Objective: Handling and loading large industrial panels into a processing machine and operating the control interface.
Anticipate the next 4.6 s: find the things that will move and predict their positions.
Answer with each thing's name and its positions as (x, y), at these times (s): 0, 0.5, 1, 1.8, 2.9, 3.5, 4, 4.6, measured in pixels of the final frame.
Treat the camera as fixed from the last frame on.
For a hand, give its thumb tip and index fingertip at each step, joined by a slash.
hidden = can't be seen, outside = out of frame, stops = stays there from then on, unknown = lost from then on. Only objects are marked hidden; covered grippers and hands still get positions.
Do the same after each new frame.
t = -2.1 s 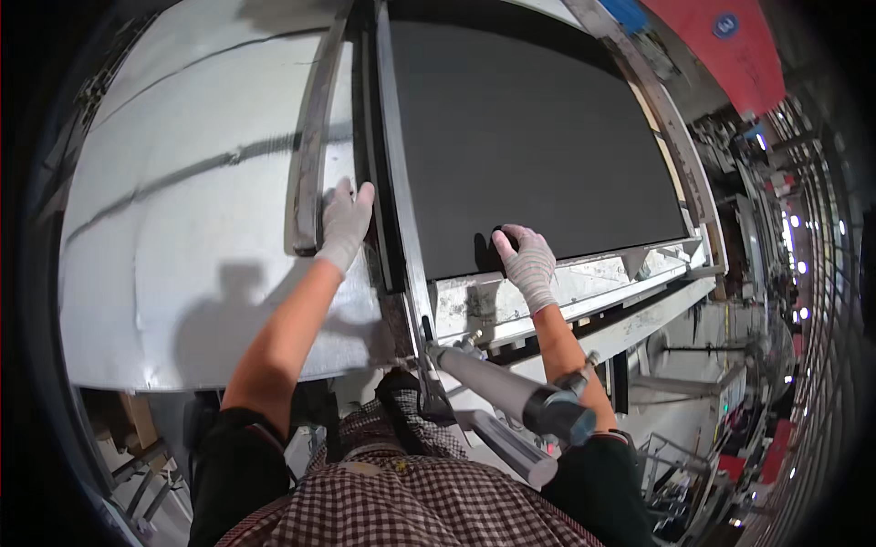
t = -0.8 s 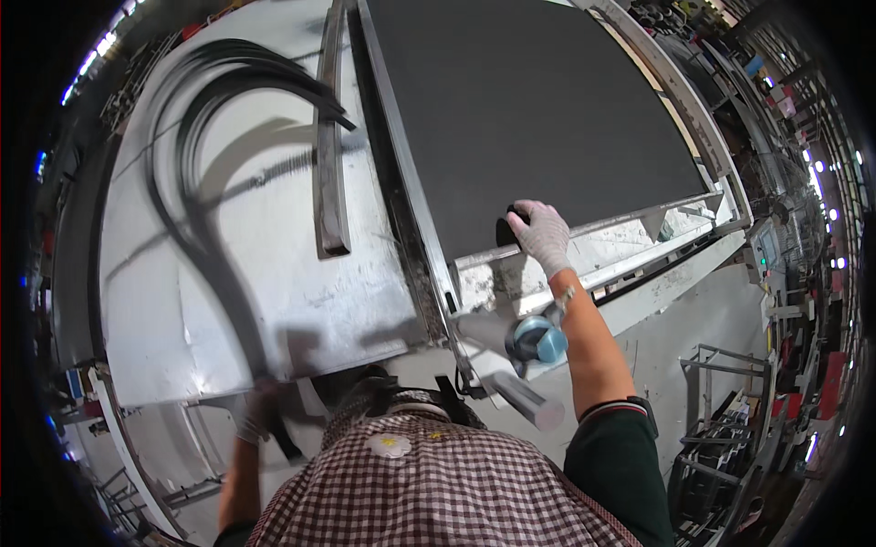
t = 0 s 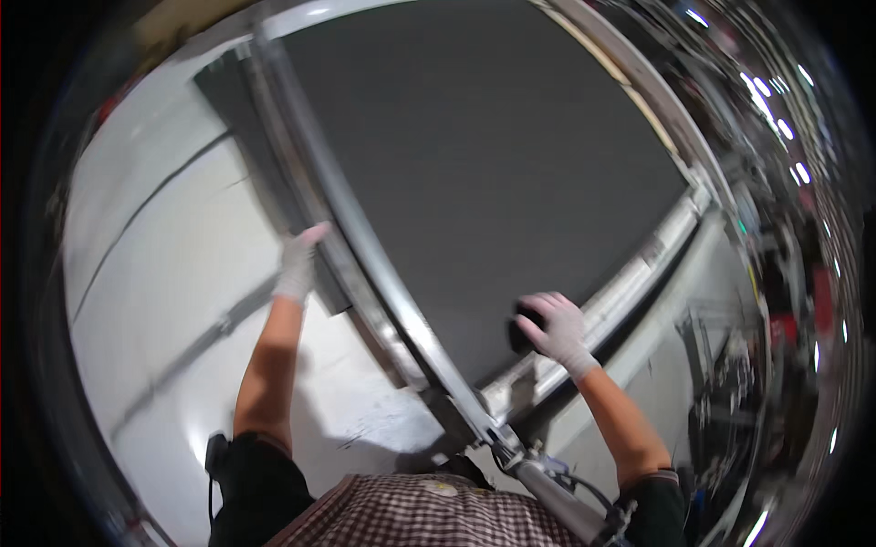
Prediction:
bundle of long black foam strips: (267, 185) (269, 277) (534, 460) (695, 416) (779, 287) (776, 244) (777, 241) (778, 250)
left hand: (309, 226)/(307, 220) (288, 361)/(289, 336) (537, 446)/(542, 428) (691, 368)/(692, 372) (778, 270)/(777, 282) (774, 223)/(775, 231) (776, 223)/(775, 232) (776, 241)/(776, 247)
right hand: (517, 320)/(521, 302) (544, 344)/(541, 321) (567, 493)/(563, 461) (684, 492)/(682, 477) (778, 316)/(770, 311) (781, 263)/(774, 261) (782, 254)/(776, 253) (783, 257)/(779, 261)

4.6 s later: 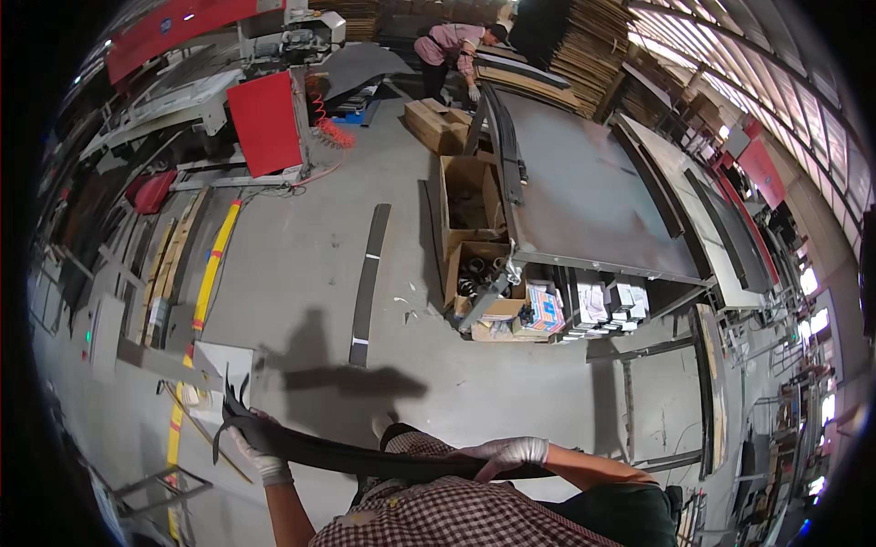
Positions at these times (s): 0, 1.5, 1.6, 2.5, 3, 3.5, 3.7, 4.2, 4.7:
bundle of long black foam strips: (335, 457) (356, 172) (359, 171) (443, 103) (467, 95) (564, 153) (586, 153) stops
left hand: (228, 422)/(242, 403) (341, 109)/(352, 115) (348, 108)/(359, 113) (449, 61)/(457, 64) (481, 60)/(487, 65) (522, 74)/(525, 77) (502, 81)/(503, 88) (469, 74)/(469, 78) (473, 85)/(475, 85)
right hand: (474, 485)/(446, 455) (374, 153)/(384, 176) (377, 149)/(387, 172) (452, 57)/(455, 74) (474, 53)/(485, 62) (547, 76)/(565, 73) (559, 95)/(571, 88) (507, 80)/(508, 87) (503, 90)/(501, 91)

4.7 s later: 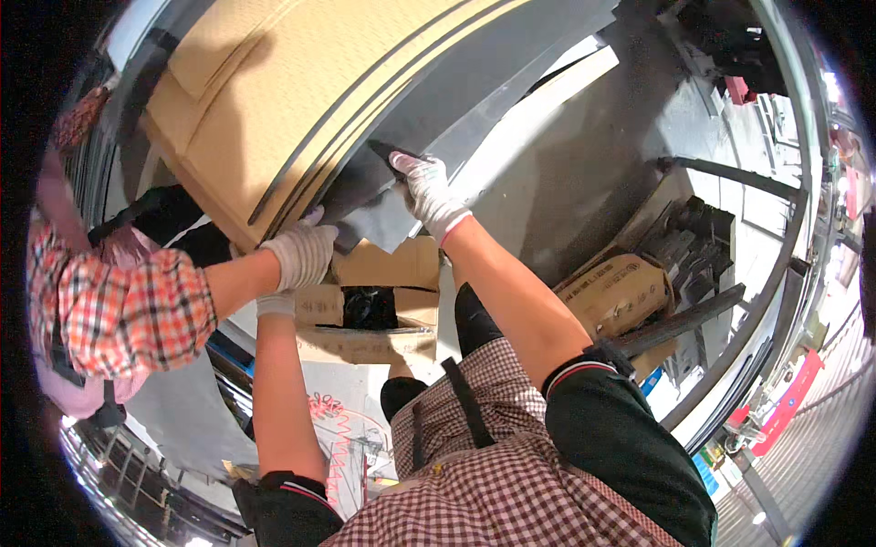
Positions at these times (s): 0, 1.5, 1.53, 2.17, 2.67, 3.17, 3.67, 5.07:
large black foam sheet: (458, 96) (444, 124) (445, 122) (457, 112) (486, 96) (528, 144) (509, 123) (581, 470)
left hand: (291, 241)/(294, 228) (301, 208)/(314, 204) (302, 210)/(313, 203) (302, 208)/(310, 206) (311, 223)/(308, 216) (263, 209)/(275, 185) (383, 202)/(404, 195) (345, 463)/(363, 444)
right hand: (388, 154)/(386, 155) (394, 150)/(402, 142) (394, 152)/(403, 142) (437, 152)/(445, 141) (474, 158)/(474, 152) (567, 215)/(560, 184) (502, 177)/(508, 165) outside

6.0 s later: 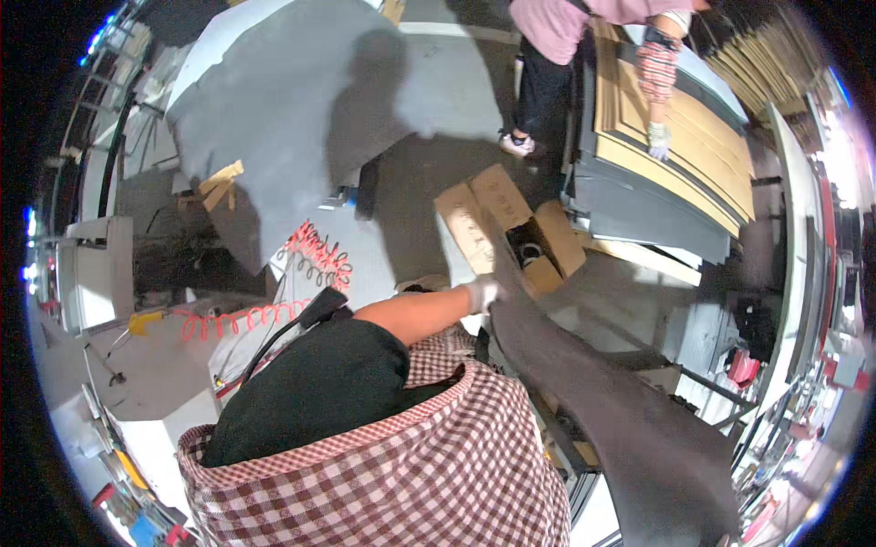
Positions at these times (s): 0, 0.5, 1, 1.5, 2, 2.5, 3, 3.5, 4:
large black foam sheet: (630, 431) (646, 422) (619, 419) (561, 386) (516, 425) (501, 395) (499, 445) (469, 498) (466, 546)
left hand: (506, 299)/(505, 291) (587, 429)/(631, 394) (453, 488)/(494, 516) (501, 390)/(519, 383) (497, 420)/(543, 417) (473, 439)/(481, 440) (448, 403)/(485, 423) (440, 484)/(448, 485) (446, 543)/(453, 540)
right hand: (736, 509)/(732, 498) (738, 486)/(730, 482) (674, 478)/(666, 465) (456, 503)/(468, 498) (410, 527)/(419, 523) (381, 545)/(391, 544) outside outside outside

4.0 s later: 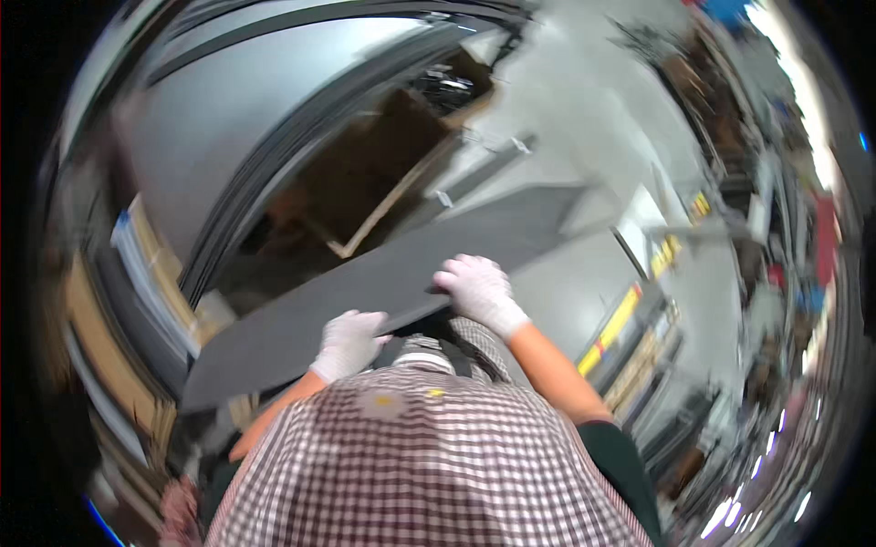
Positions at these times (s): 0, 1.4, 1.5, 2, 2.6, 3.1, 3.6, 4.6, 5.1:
large black foam sheet: (383, 287) (630, 94) (633, 91) (729, 93) (763, 120) (801, 154) (805, 189) (750, 104) (693, 32)
left hand: (386, 339)/(379, 327) (663, 116)/(655, 110) (668, 111)/(660, 105) (700, 108)/(698, 101) (736, 99)/(739, 100) (795, 145)/(798, 147) (783, 167)/(786, 170) (747, 150)/(744, 155) (707, 85)/(704, 86)
right hand: (449, 291)/(443, 288) (692, 130)/(687, 116) (696, 125)/(690, 112) (722, 114)/(721, 114) (749, 126)/(748, 125) (772, 157)/(775, 161) (784, 192)/(784, 199) (730, 96)/(727, 95) (675, 0)/outside

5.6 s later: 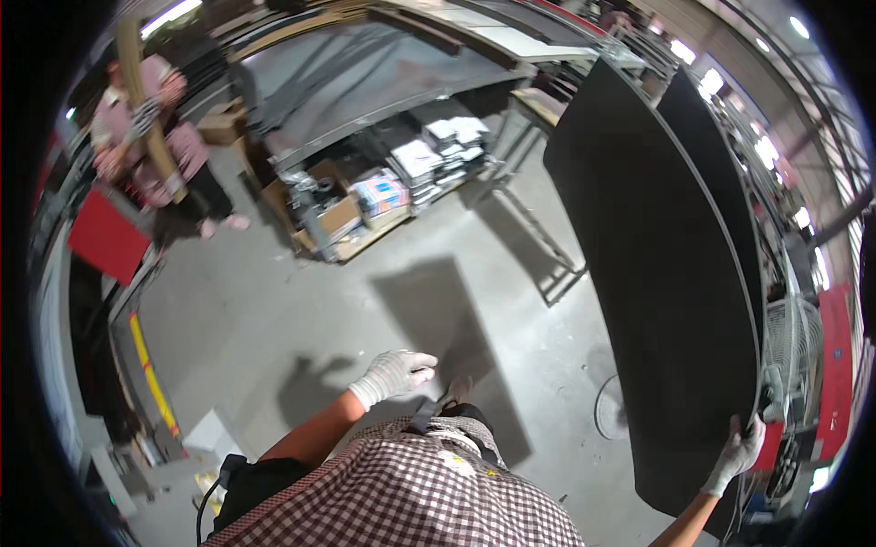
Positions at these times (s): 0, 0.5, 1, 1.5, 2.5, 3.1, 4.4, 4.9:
large black foam sheet: (671, 294) (714, 222) (673, 183) (596, 139) (546, 110) stops
tied bundle of tan and black strips: hidden hidden hidden hidden (301, 91) (301, 91) (314, 73) (312, 81)
left hand: (430, 375)/(429, 362) (418, 293)/(415, 298) (469, 190)/(466, 193) (466, 207)/(461, 212) (456, 276)/(458, 274) (469, 287)/(468, 288) (283, 143)/(253, 125) (297, 122)/(272, 118)
right hand: (737, 419)/(752, 411) (757, 262)/(766, 258) (695, 195)/(698, 192) (609, 137)/(610, 135) (547, 115)/(547, 107) (502, 165)/(499, 160) (523, 186)/(524, 188) (493, 162)/(496, 166)

